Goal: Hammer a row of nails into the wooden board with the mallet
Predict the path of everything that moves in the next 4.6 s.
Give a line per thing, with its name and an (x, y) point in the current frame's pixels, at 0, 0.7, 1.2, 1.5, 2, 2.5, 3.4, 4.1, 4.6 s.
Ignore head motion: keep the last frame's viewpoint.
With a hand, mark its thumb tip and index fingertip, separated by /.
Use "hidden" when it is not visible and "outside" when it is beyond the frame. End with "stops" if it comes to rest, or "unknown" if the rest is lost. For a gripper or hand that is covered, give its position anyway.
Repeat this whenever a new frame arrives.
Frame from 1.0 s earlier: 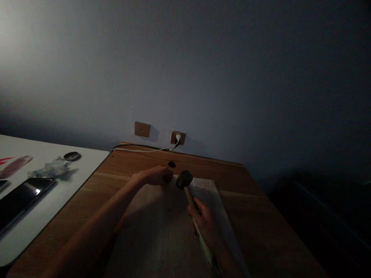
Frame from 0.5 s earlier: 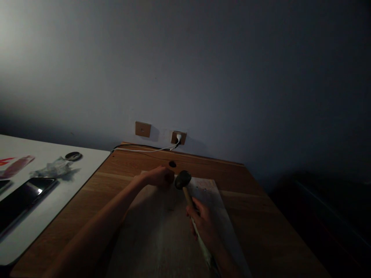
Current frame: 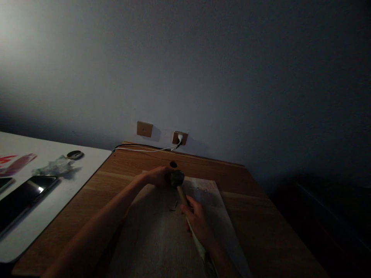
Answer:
black-headed mallet with wooden handle: (184, 199) (192, 198) (199, 202) (195, 202) (183, 202) (176, 200) (188, 200) (179, 201) (169, 199)
small metal nail: hidden hidden (175, 186) (165, 179) (168, 176) (164, 174) (170, 188) (163, 182) hidden
left hand: (168, 186)/(173, 181) (170, 197)/(172, 191) (166, 195)/(170, 196) (159, 184)/(164, 183) (161, 185)/(167, 181) (160, 187)/(168, 175) (161, 199)/(165, 199) (155, 185)/(163, 184) (153, 185)/(161, 176)
right hand: (180, 203)/(180, 207) (187, 201)/(187, 204) (194, 206)/(196, 212) (191, 207)/(192, 212) (179, 206)/(180, 210) (172, 203)/(171, 203) (182, 203)/(184, 209) (173, 204)/(175, 210) (165, 202)/(165, 206)

